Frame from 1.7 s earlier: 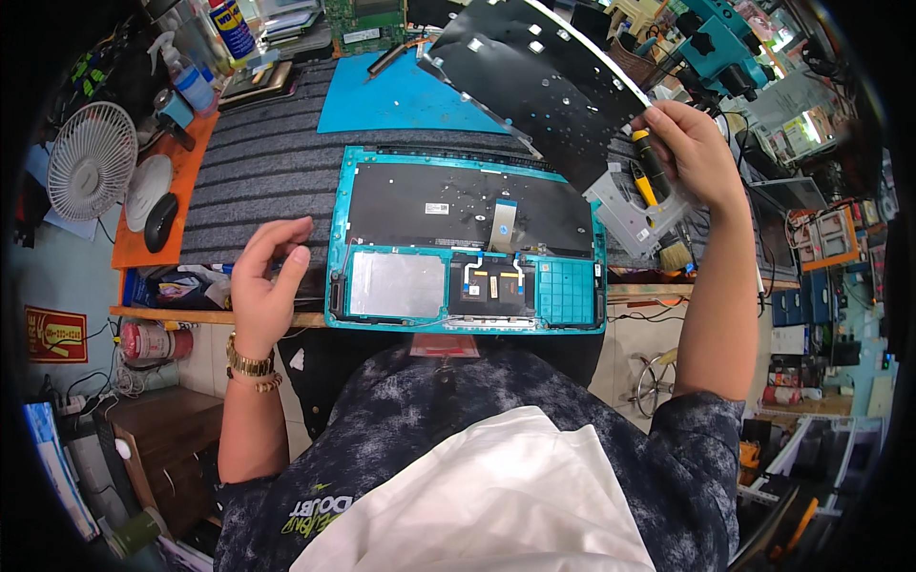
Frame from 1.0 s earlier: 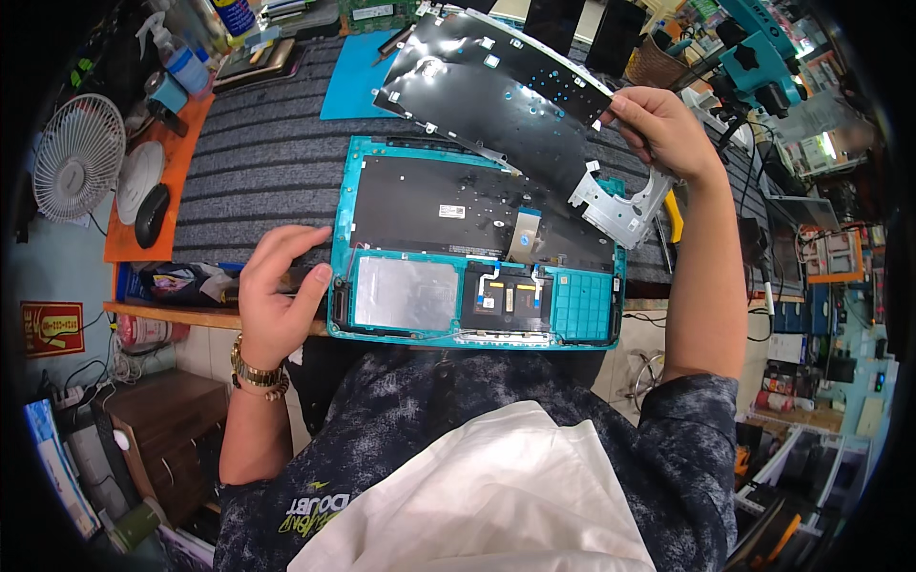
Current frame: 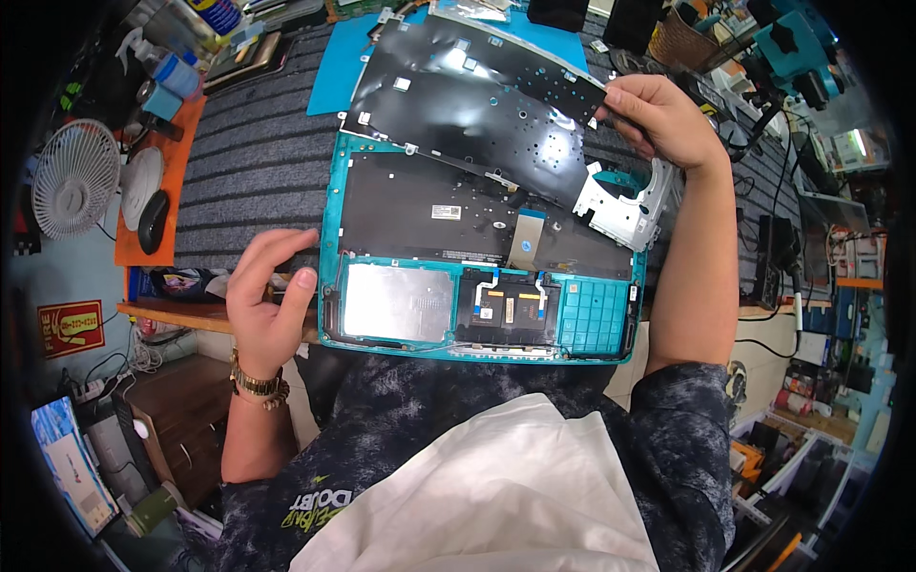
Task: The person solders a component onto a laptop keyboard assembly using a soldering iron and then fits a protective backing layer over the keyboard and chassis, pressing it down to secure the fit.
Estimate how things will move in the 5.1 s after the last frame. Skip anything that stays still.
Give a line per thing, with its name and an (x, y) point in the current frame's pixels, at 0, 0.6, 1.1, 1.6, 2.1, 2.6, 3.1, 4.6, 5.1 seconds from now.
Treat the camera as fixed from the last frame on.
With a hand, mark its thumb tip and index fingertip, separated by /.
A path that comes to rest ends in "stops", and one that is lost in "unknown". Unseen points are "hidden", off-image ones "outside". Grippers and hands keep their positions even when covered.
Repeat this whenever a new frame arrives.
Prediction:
black and silver keyboard backing plate: (501, 114) (508, 124) (508, 114) (640, 97) (640, 103) (504, 115) (503, 122) (471, 180) (470, 188)
left hand: (318, 273)/(314, 239) (490, 276)/(486, 232) (501, 217)/(518, 177) (617, 40)/(653, 16) (612, 33)/(641, 5) (444, 171)/(487, 154) (495, 300)/(504, 277) (317, 228)/(317, 206) (324, 256)/(310, 255)
right hand: (605, 92)/(598, 121) (610, 94)/(604, 123) (618, 87)/(608, 118) (588, 110)/(566, 153) (589, 107)/(579, 150) (595, 85)/(587, 116) (586, 94)/(585, 123) (544, 125)/(554, 131) (543, 131)/(556, 140)

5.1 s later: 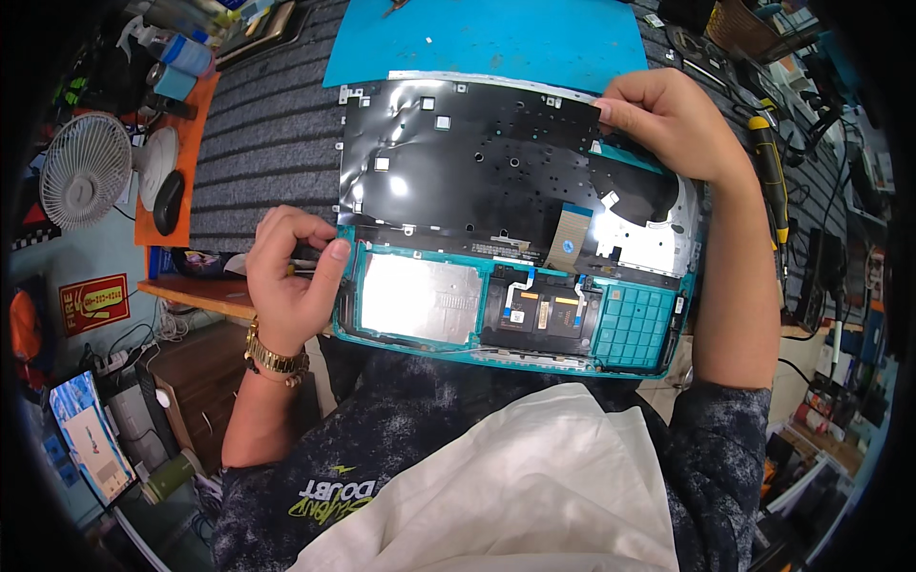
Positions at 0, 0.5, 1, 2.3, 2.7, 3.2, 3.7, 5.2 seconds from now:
black and silver keyboard backing plate: (508, 169) (508, 174) (510, 173) (504, 181) (509, 187) (509, 190) (509, 192) (534, 198)
left hand: (342, 241)/(326, 240) (363, 260)/(338, 261) (365, 259)/(341, 258) (353, 264)/(342, 266) (350, 261)/(341, 262) (349, 256)/(339, 260) (347, 255)/(336, 261) (339, 255)/(329, 261)
right hand: (593, 109)/(606, 120) (592, 112)/(605, 123) (593, 111)/(609, 127) (598, 119)/(622, 138) (603, 129)/(626, 144) (603, 138)/(635, 145) (607, 138)/(634, 135) (623, 133)/(643, 127)

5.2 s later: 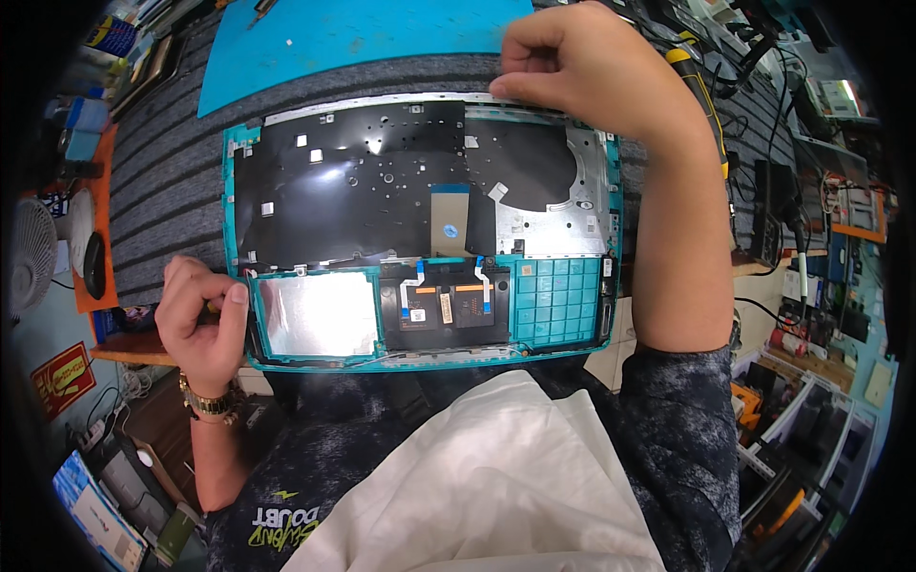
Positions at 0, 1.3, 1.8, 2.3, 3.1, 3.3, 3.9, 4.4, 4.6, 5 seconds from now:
black and silver keyboard backing plate: (415, 183) (424, 180) (424, 179) (425, 184) (422, 183) (422, 184) (422, 186) (424, 178) (422, 180) (416, 161)
left hand: (239, 286)/(231, 294) (369, 240)/(400, 152) (381, 248)/(404, 152) (389, 253)/(403, 153) (391, 258)/(403, 152) (393, 258)/(405, 153) (388, 254)/(406, 152) (381, 227)/(402, 145) (381, 226)/(401, 146) (368, 216)/(390, 145)
right hand: (505, 91)/(530, 80) (509, 116)/(520, 96) (476, 102)/(493, 94) (500, 100)/(508, 94) (463, 105)/(469, 104) (457, 105)/(468, 98) (623, 38)/(625, 36) (668, 55)/(675, 60) (717, 158)/(722, 160) (719, 325)/(726, 326)

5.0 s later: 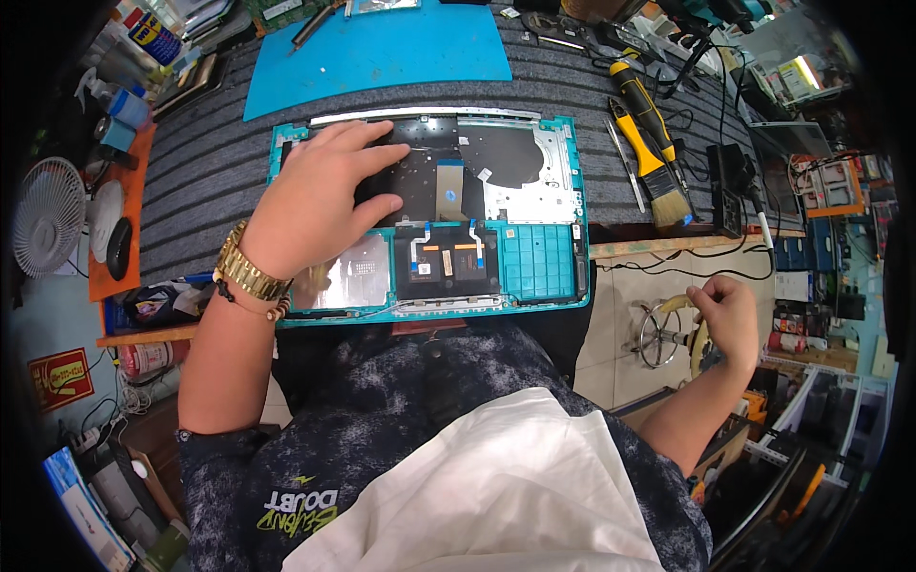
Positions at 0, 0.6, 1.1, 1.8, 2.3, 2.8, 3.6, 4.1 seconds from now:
small dark vape device: (117, 156) (117, 156) (117, 156) (117, 156) (117, 156) (108, 161) (215, 325) outside
left hand: (386, 201)/(404, 146) outside outside outside/(156, 570) outside (119, 159)/(127, 162) (239, 334)/(262, 302) outside/(524, 559)
right hand: (698, 298)/(705, 299) (637, 485)/(649, 472) outside outside outside (672, 400)/(659, 340) (639, 187)/(631, 174) (621, 181)/(617, 165)

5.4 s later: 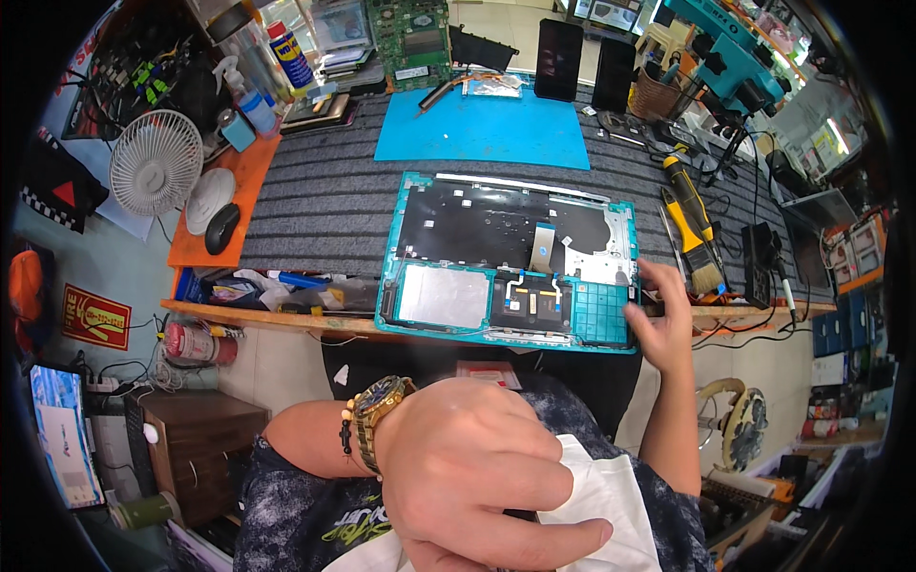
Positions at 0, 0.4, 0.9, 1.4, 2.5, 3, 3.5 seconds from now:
small dark vape device: (521, 521) (475, 537) (410, 540) (405, 495) (237, 138) stops
left hand: outside/(586, 534) outside/(566, 546) outside/(533, 545) outside/(520, 518) (253, 131)/(251, 139) (258, 138)/(252, 148) (289, 162)/(280, 149)
right hand: (628, 309)/(642, 267) (581, 358)/(627, 282) (569, 343)/(613, 273) (626, 278)/(646, 227) (619, 277)/(641, 230) (620, 280)/(643, 234) (610, 284)/(635, 233)

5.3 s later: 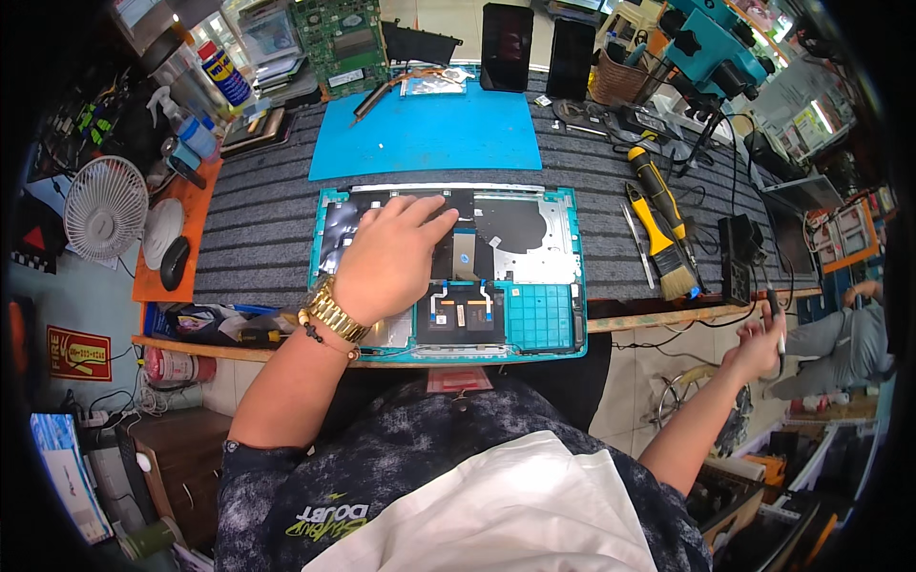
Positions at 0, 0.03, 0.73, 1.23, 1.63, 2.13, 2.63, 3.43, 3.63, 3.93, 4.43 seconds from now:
white-handled soldering iron: (777, 323) (780, 332) (774, 285) (771, 292) (771, 292) (771, 292) (771, 292) (771, 292) (771, 292) (776, 296) (779, 326)
left hand: (425, 246)/(452, 214) (424, 245)/(451, 213) (425, 242)/(452, 213) (387, 491)/(419, 487) outside outside outside outside/(637, 571) outside/(600, 522) (460, 547)/(561, 493) outside/(555, 481)
right hand: (782, 316)/(781, 306) (784, 323)/(783, 313) (772, 268)/(767, 262) (697, 516)/(688, 485) outside outside (677, 515)/(702, 469) (758, 298)/(752, 291) (767, 287)/(765, 284) (777, 287)/(776, 280) (795, 323)/(791, 315)

